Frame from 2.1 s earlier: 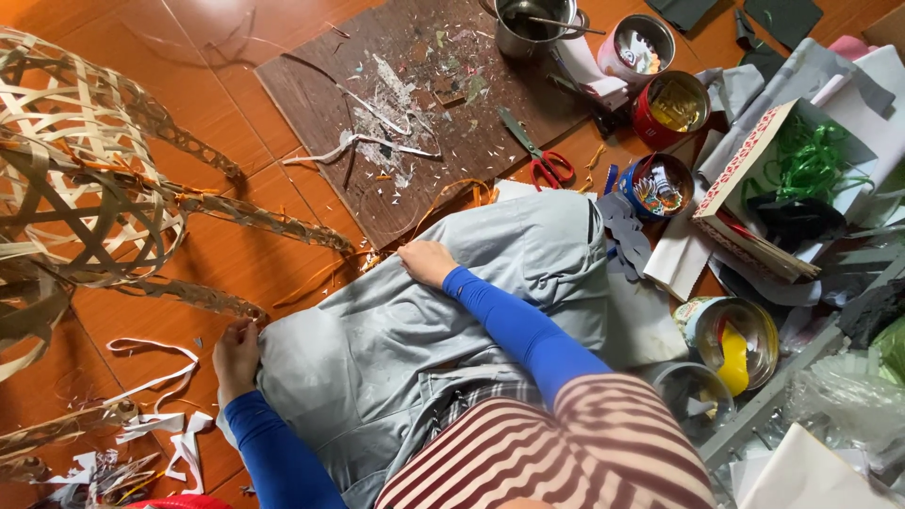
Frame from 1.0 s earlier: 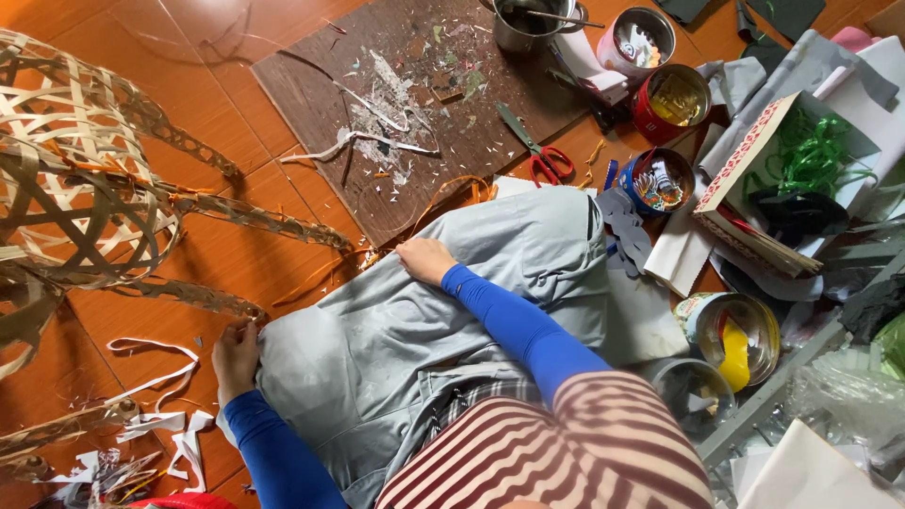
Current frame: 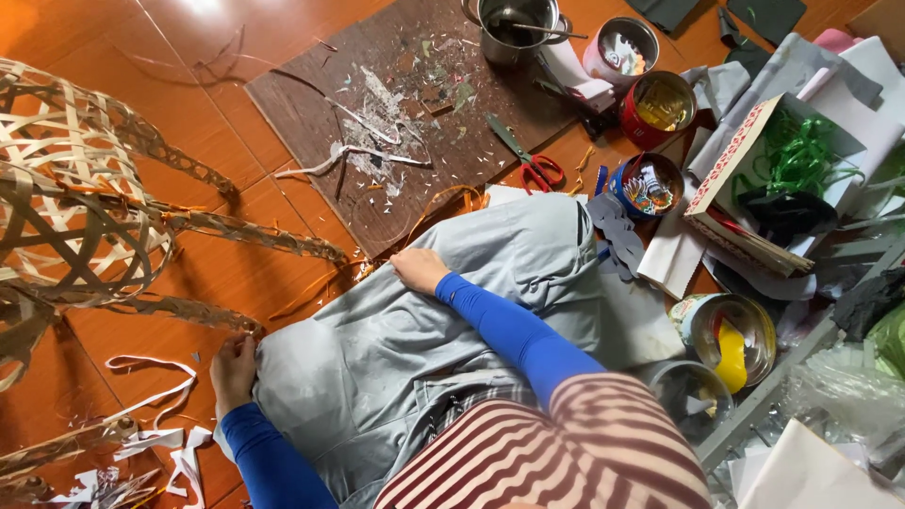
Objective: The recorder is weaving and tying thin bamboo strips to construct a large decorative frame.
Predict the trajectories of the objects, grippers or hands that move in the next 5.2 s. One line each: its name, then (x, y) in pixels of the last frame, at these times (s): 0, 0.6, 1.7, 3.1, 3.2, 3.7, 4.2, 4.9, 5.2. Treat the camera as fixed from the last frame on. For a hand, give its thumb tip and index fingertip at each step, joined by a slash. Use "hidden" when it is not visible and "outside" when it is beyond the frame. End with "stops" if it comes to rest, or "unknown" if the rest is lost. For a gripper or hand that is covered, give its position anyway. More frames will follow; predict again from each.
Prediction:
left hand: (249, 336)/(247, 333) (242, 334)/(220, 328) (248, 337)/(220, 329) (248, 334)/(220, 328) (247, 336)/(224, 327) (252, 336)/(248, 340) (243, 338)/(238, 342) (253, 338)/(251, 343) (254, 338)/(251, 341)

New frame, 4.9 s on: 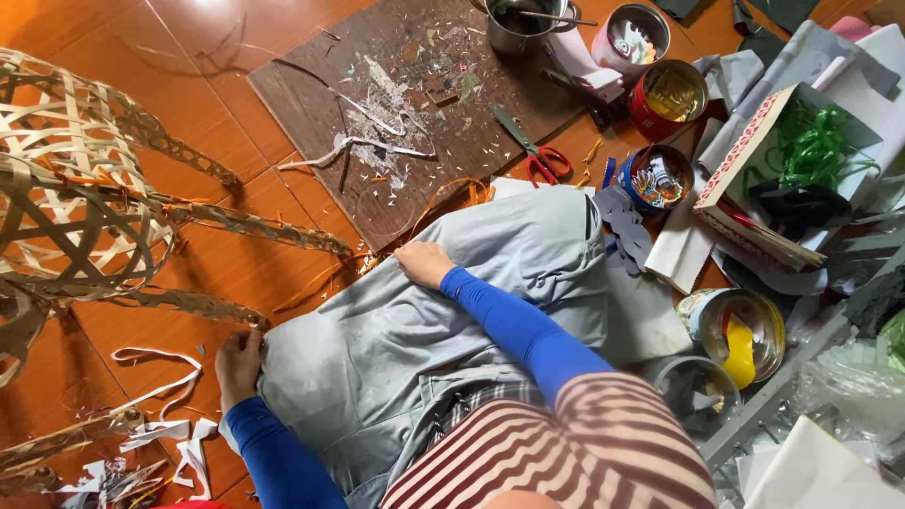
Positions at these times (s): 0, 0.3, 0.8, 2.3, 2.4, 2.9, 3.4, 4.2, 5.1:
right hand: (397, 265)/(403, 260) (398, 265)/(404, 260) (397, 265)/(404, 260) (460, 214)/(461, 206) stops

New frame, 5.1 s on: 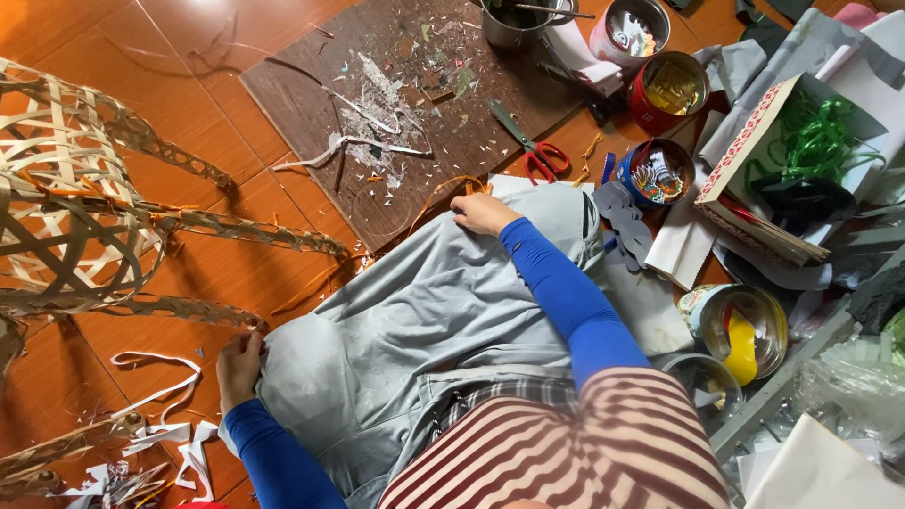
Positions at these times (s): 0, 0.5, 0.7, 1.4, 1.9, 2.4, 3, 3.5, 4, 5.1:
woven bamboo animal frame with legs: (74, 205) (74, 205) (74, 205) (74, 205) (74, 205) (74, 205) (74, 205) (74, 205) (74, 205) (140, 235)
left hand: (256, 332)/(253, 333) (257, 331)/(254, 332) (256, 332)/(253, 333) (257, 332)/(255, 331) (257, 330)/(254, 330) (257, 330)/(253, 330) (256, 331)/(255, 331) (256, 330)/(253, 329) (255, 329)/(252, 328) (231, 302)/(237, 315)

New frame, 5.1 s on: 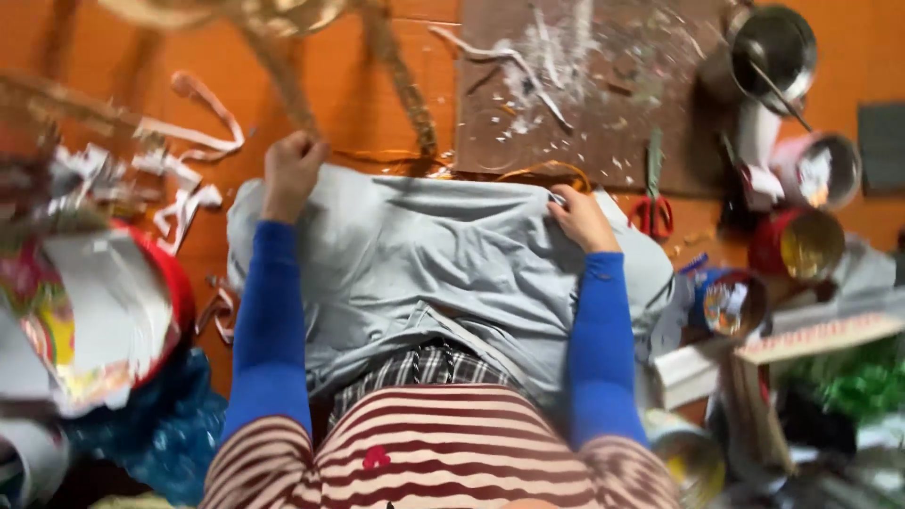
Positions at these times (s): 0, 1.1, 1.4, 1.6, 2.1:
woven bamboo animal frame with legs: (294, 20) outside outside outside outside
left hand: (323, 141)/(317, 155) (286, 69)/(250, 20) (279, 73)/(247, 25) (277, 69)/(247, 31) outside
right hand: (549, 204)/(552, 189) (530, 194)/(535, 184) (528, 197)/(533, 188) (529, 195)/(534, 184) (532, 222)/(537, 210)

